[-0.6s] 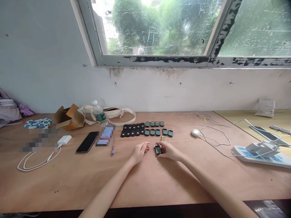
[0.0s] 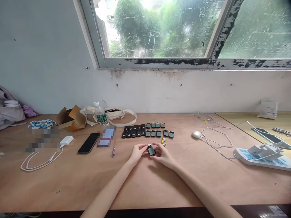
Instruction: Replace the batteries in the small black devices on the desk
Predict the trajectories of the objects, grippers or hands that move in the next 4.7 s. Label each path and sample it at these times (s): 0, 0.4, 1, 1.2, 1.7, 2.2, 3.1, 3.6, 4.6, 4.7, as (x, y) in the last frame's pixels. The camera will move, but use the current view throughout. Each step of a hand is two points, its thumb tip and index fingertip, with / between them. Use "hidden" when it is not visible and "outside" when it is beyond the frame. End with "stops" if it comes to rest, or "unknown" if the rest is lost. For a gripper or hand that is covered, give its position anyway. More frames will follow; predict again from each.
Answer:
green circuit board: (151, 151) (152, 150) (155, 147) (155, 148) (159, 152) (158, 151) (155, 149) (149, 151) stops
left hand: (149, 145)/(149, 144) (149, 145)/(148, 144) (149, 145)/(149, 144) (150, 147)/(151, 146) (155, 158)/(153, 144) (149, 155)/(151, 144) (149, 155)/(150, 146) (148, 155)/(149, 146) (151, 150)/(150, 146) (151, 149)/(151, 147)
right hand: (152, 157)/(152, 144) (152, 153)/(152, 149) (154, 150)/(155, 146) (155, 150)/(156, 148) (156, 152)/(159, 150) (164, 151)/(157, 147) (159, 151)/(155, 149) (153, 152)/(151, 152) (154, 153)/(151, 148) (154, 153)/(152, 148)

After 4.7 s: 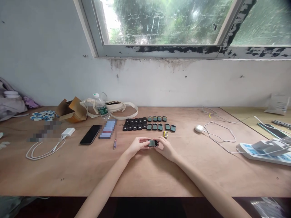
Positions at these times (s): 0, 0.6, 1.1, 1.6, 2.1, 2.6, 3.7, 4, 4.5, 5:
left hand: (152, 142)/(152, 140) (153, 143)/(151, 141) (153, 141)/(153, 140) (153, 142)/(153, 139) (153, 142)/(153, 139) (153, 144)/(154, 141) (152, 143)/(152, 141) (152, 142)/(151, 141) (156, 148)/(155, 140) (155, 147)/(155, 142)
right hand: (155, 146)/(153, 141) (154, 144)/(154, 139) (155, 147)/(153, 143) (155, 146)/(153, 141) (155, 144)/(153, 141) (155, 145)/(154, 141) (158, 139)/(155, 137) (157, 141)/(154, 137) (156, 142)/(154, 138) (156, 143)/(153, 139)

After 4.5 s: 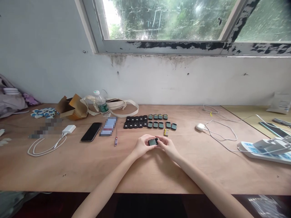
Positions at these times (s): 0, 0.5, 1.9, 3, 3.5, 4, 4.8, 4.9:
left hand: (157, 146)/(156, 138) (156, 145)/(156, 139) (153, 140)/(152, 138) (155, 142)/(154, 137) stops

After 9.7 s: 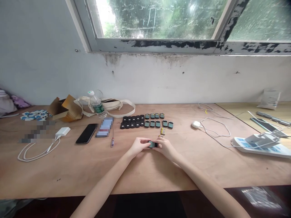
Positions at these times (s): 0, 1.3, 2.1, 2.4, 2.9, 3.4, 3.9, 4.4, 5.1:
small black device casing: (154, 145) (153, 144) (153, 141) (153, 140) (154, 138) (153, 139) (153, 140) (152, 142) (153, 143)
right hand: (153, 147)/(151, 144) (153, 147)/(153, 143) (153, 144)/(153, 138) (154, 142)/(155, 137) (154, 142)/(155, 134) (155, 141)/(156, 135) (155, 141)/(156, 136) (153, 141)/(154, 135) (150, 150)/(151, 135)

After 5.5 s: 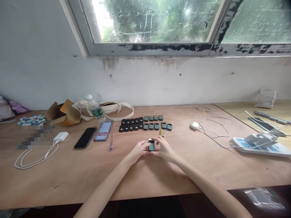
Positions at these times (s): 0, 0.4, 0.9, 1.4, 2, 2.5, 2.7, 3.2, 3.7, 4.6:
small black device casing: (152, 145) (165, 118) stops
green circuit board: (152, 147) (165, 118) stops
small black device with green board: (161, 117) (161, 117) (161, 117) (161, 117) (161, 117) (159, 111) (155, 123) (145, 146) stops
left hand: (152, 143)/(152, 144) (146, 139)/(149, 142) (147, 143)/(149, 144) (147, 143)/(148, 143) (146, 142)/(148, 142) (142, 144)/(149, 143) (139, 139)/(142, 140) (139, 135)/(142, 134) (151, 149)/(149, 139) (146, 147)/(146, 146)
right hand: (151, 152)/(150, 140) (163, 122)/(165, 116) (166, 121)/(167, 115) (159, 117)/(160, 110) (163, 115)/(161, 109) (157, 115)/(159, 108) (150, 126)/(154, 119) (147, 140)/(147, 140) (154, 140)/(149, 140) (148, 145)/(146, 148)

